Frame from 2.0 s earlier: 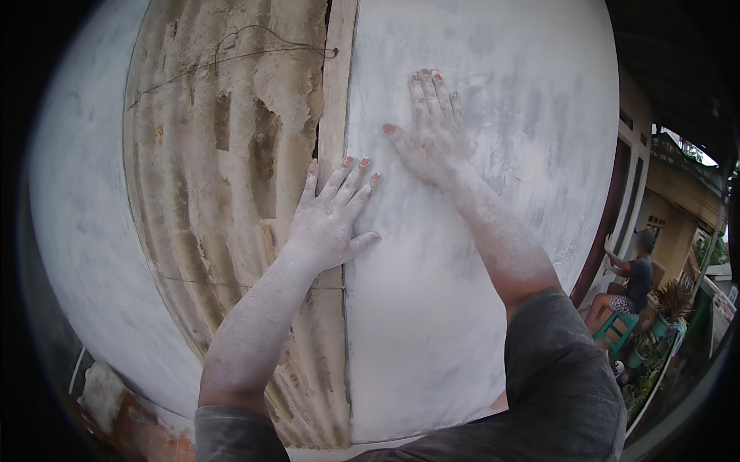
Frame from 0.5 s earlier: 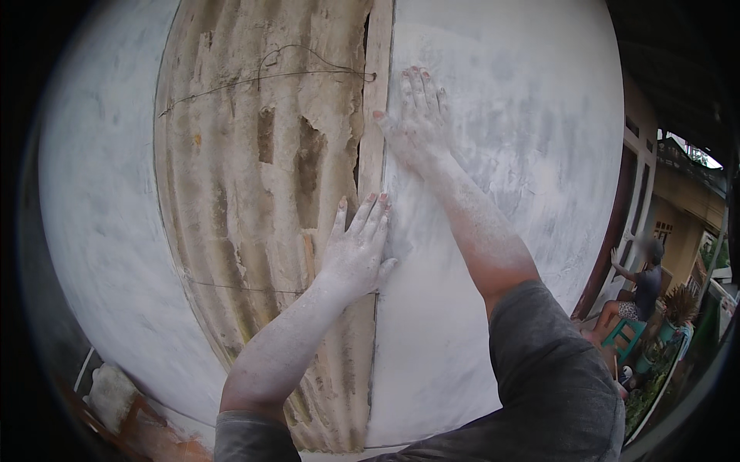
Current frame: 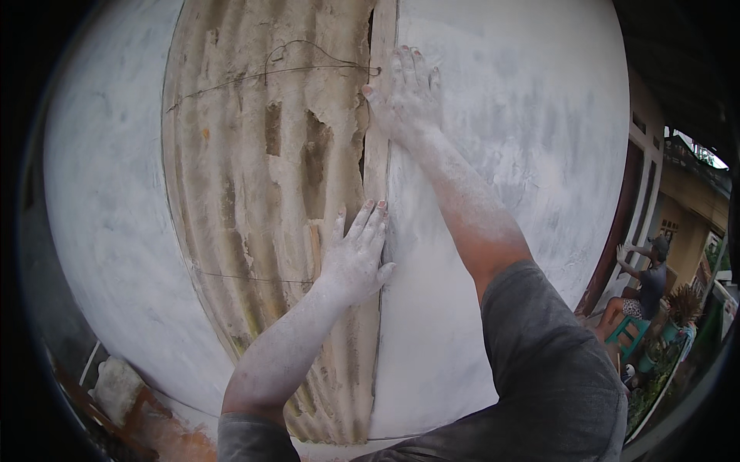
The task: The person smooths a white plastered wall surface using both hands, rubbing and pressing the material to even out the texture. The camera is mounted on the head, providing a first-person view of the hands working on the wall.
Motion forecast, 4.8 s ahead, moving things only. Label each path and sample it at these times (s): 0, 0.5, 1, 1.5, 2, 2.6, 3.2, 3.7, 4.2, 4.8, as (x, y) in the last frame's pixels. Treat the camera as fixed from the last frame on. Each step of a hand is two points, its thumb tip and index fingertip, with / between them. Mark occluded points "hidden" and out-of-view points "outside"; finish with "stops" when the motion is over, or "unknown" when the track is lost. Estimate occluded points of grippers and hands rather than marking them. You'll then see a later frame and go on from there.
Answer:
left hand: (387, 263)/(378, 216) (369, 271)/(362, 224) (378, 308)/(361, 271) (393, 335)/(374, 299) (431, 287)/(414, 251) (437, 275)/(422, 244) (438, 282)/(423, 248) stops
right hand: (370, 96)/(396, 57) (401, 146)/(412, 109) (407, 197)/(422, 164) (425, 219)/(448, 186) (445, 227)/(472, 191) (471, 268)/(498, 235) (471, 306)/(501, 278) (478, 291)/(509, 261) (472, 301)/(500, 270) (474, 324)/(505, 297)

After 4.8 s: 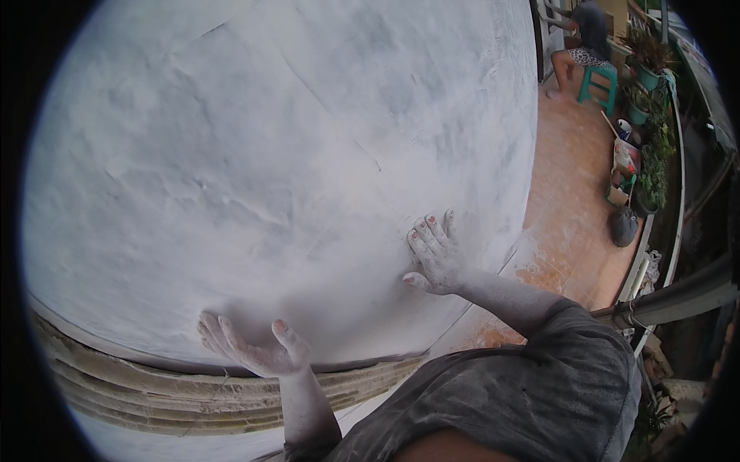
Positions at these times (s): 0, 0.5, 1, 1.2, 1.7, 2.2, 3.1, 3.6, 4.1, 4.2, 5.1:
small folded piece of sandpaper: hidden hidden hidden hidden (427, 200) (440, 209) (470, 257) (450, 270) (449, 277) (451, 278) (442, 308)
left hand: (272, 320)/(218, 315) (271, 321)/(221, 314) (271, 321)/(223, 312) (269, 319)/(223, 311) (265, 315)/(224, 305) (263, 309)/(228, 298) (467, 271)/(468, 268) (452, 281)/(443, 278) (449, 290)/(443, 291) (449, 293)/(443, 295) (426, 313)/(424, 310)
right hand: (390, 280)/(403, 216) (397, 275)/(409, 204) (407, 262)/(421, 197) (366, 191)/(382, 109) (421, 232)/(422, 198) (445, 216)/(453, 195) (499, 275)/(502, 254) (477, 294)/(496, 245) (479, 294)/(498, 240) (476, 298)/(495, 240) (457, 306)/(449, 296)

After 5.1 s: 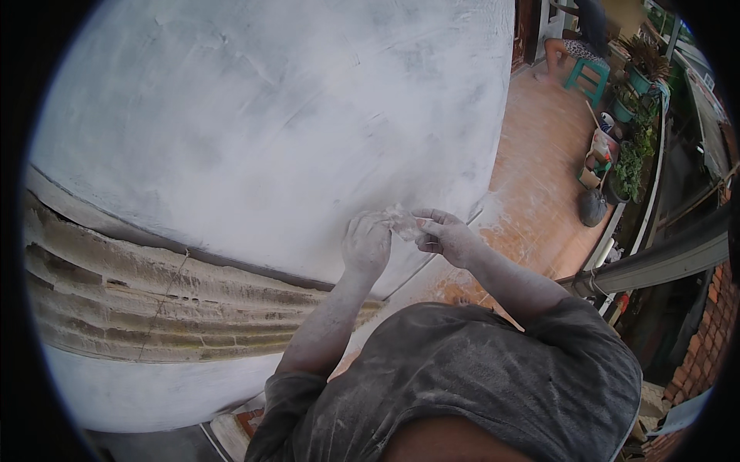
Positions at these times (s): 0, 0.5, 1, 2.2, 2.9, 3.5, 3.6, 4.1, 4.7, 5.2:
small folded piece of sandpaper: (404, 223) (393, 227) (389, 230) (401, 254) (409, 238) (370, 264) (373, 259) (421, 206) (454, 142) (483, 84)
left hand: (388, 225)/(386, 221) (386, 243)/(383, 244) (381, 246)/(379, 246) (393, 264)/(390, 263) (400, 250)/(400, 248) (368, 259)/(372, 259) (369, 256)/(373, 255) (354, 240)/(349, 230) (267, 177)/(238, 174) (261, 177)/(231, 174)
right hand: (418, 222)/(412, 217) (410, 234)/(418, 212) (413, 242)/(421, 189) (409, 260)/(410, 219) (408, 241)/(402, 230) (375, 277)/(348, 250) (373, 270)/(348, 246) (425, 208)/(424, 191) (424, 107)/(442, 79) (464, 78)/(483, 62)

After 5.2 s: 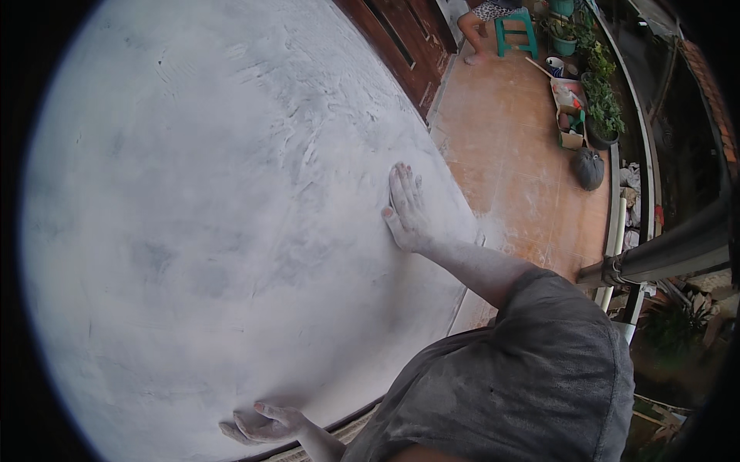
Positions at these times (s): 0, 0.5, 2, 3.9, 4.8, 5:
small folded piece of sandpaper: (394, 192) (406, 154) hidden (318, 270) (377, 110) (389, 200)
left hand: (251, 406)/(230, 412) (251, 406)/(231, 415) (263, 407)/(246, 411) (278, 412)/(268, 409) (267, 407)/(254, 415) (262, 408)/(251, 416)
right hand: (368, 202)/(380, 160) (401, 169)/(419, 147) (410, 161)/(421, 142) (324, 295)/(291, 261) (370, 152)/(380, 111) (379, 238)/(381, 197)

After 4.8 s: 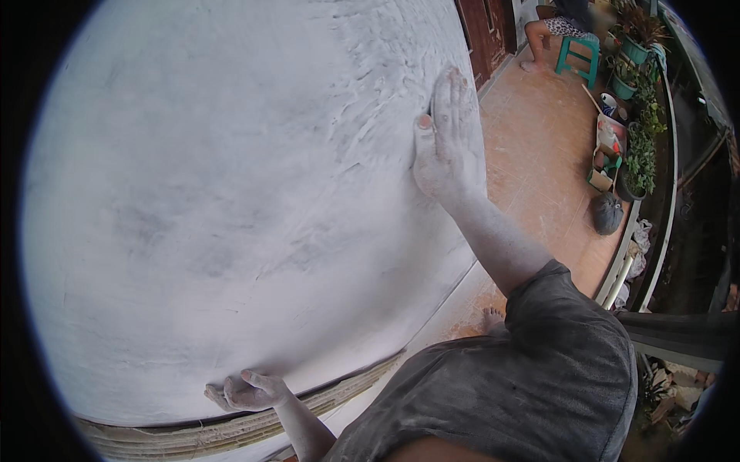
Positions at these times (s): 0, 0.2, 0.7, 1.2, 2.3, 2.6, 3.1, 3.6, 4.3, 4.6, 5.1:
small folded piece of sandpaper: (441, 98) (422, 196) hidden hidden hidden (439, 154) hidden hidden (432, 194) (411, 169) (385, 177)
left hand: (241, 373)/(226, 378) (235, 372)/(222, 377) (237, 370)/(219, 374) (240, 370)/(220, 372) (244, 369)/(228, 368) (243, 369)/(228, 367) (246, 371)/(233, 365) (252, 377)/(240, 368) (256, 380)/(246, 370) (261, 379)/(255, 372) (260, 379)/(254, 369)
right hand: (420, 140)/(443, 99) (400, 231)/(415, 190) (463, 177)/(480, 161) (458, 176)/(473, 163) (458, 175)/(469, 156) (440, 183)/(449, 154) (446, 193)/(462, 175) (445, 202)/(457, 191) (418, 213)/(430, 186) (403, 220)/(410, 190) (383, 237)/(386, 206)

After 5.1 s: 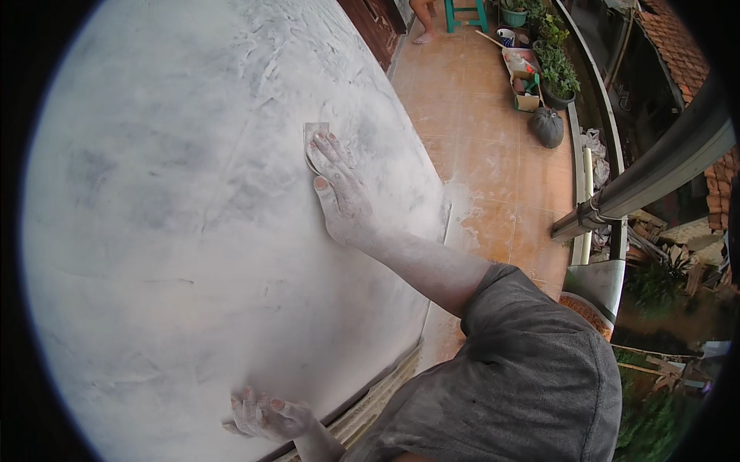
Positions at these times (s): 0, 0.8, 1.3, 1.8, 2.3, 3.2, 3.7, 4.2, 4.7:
small folded piece of sandpaper: (316, 141) (312, 157) (283, 172) (317, 208) (366, 239) (380, 208) (397, 217) (392, 203) (374, 194)
left hand: (271, 400)/(261, 393) (271, 399)/(263, 391) (277, 396)/(270, 391) (281, 394)/(270, 387) (279, 389)/(267, 381) (306, 329)/(297, 326) stops
right hand: (335, 197)/(327, 169) (330, 210)/(327, 179) (314, 234)/(307, 202) (322, 255)/(313, 222) (357, 256)/(358, 224) (367, 217)/(371, 189) (392, 212)/(396, 197) (382, 207)/(385, 185) (359, 218)/(362, 189)

